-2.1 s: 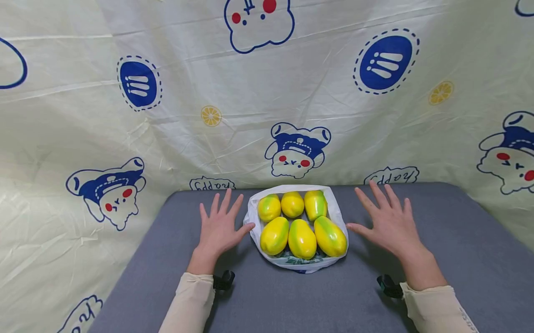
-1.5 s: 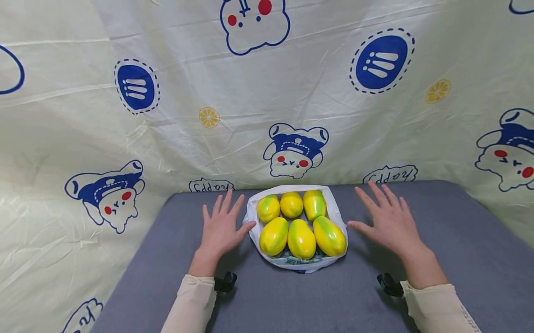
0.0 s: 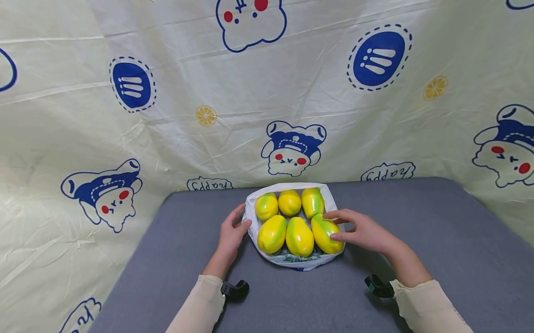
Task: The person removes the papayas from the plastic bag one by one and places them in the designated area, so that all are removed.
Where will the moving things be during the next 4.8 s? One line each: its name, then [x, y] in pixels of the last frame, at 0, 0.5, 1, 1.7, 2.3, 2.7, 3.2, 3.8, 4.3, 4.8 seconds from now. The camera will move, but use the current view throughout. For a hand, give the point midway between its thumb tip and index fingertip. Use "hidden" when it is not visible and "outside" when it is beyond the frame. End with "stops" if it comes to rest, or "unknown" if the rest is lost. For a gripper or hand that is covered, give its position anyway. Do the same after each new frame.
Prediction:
yellow-green papaya: [327, 234] [327, 235] [326, 234] [328, 230] [339, 208] [353, 201] [359, 207] [357, 212] stops
right hand: [335, 225] [333, 230] [330, 233] [332, 229] [344, 208] [358, 200] [363, 205] [361, 211] stops

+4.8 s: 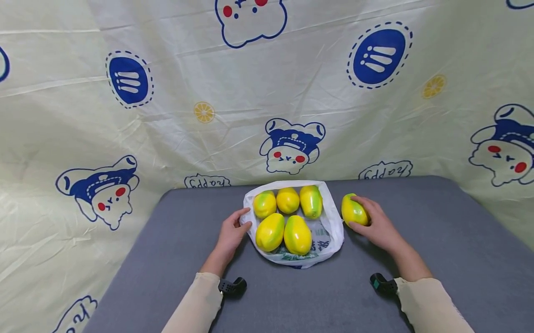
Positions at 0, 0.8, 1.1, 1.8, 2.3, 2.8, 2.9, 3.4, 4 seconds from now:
yellow-green papaya: [297, 235] [297, 235] [297, 235] [297, 235] [297, 234] [298, 235] [297, 235] [297, 235] [302, 224]
right hand: [358, 209] [350, 200] [335, 204] [300, 232] [299, 237] [298, 240] [298, 240] [300, 241] [308, 230]

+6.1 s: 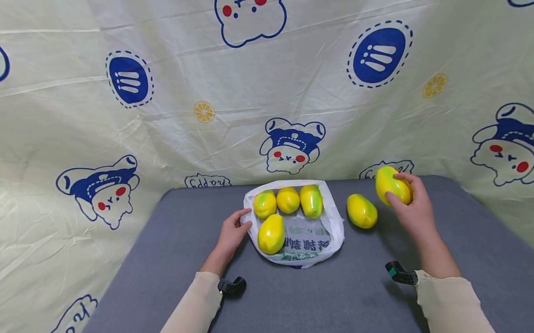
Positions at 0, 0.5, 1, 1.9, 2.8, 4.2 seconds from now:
yellow-green papaya: [393, 187] [396, 199] [393, 207] [388, 210] stops
right hand: [398, 182] [402, 192] [398, 199] [393, 201] [393, 182] [299, 216]

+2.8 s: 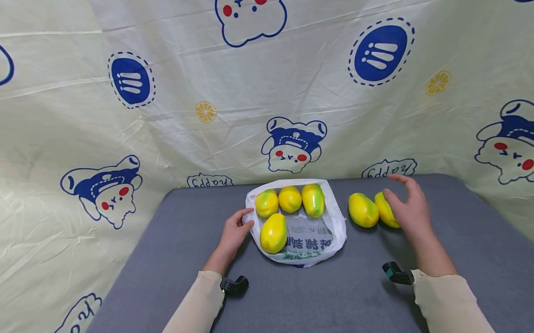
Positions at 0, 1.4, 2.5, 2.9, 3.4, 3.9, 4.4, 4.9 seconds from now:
yellow-green papaya: [274, 233] [274, 233] [274, 233] [275, 233] [273, 233] [272, 233] [273, 233] [285, 232]
right hand: [396, 181] [300, 215] [282, 236] [284, 236] [278, 235] [276, 233] [278, 234] [292, 232]

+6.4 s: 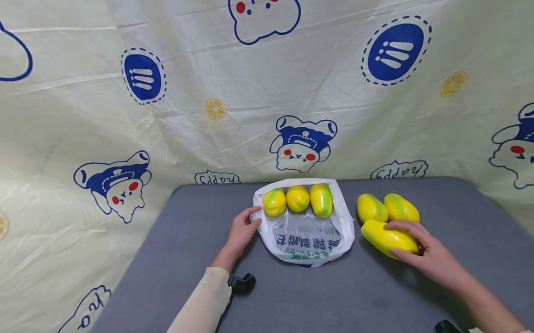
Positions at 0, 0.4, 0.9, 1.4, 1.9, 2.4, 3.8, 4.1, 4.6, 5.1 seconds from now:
yellow-green papaya: [390, 240] [399, 243] [404, 243] stops
right hand: [394, 235] [403, 236] [407, 238] [410, 231] [395, 210] [359, 201] [345, 209] stops

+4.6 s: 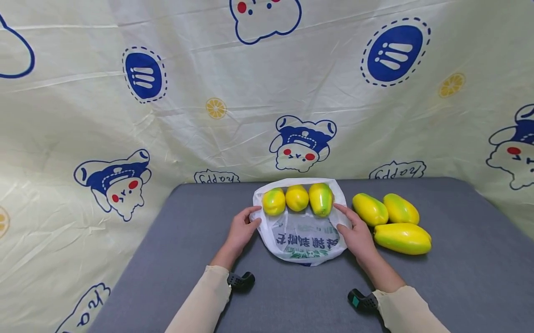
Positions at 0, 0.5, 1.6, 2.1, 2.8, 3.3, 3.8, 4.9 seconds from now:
yellow-green papaya: [274, 202] [274, 202] [274, 202] [273, 202] [273, 201] [273, 201] [271, 201] [235, 188]
left hand: [271, 212] [271, 211] [275, 198] [279, 196] [282, 196] [282, 197] [280, 198] [240, 189]

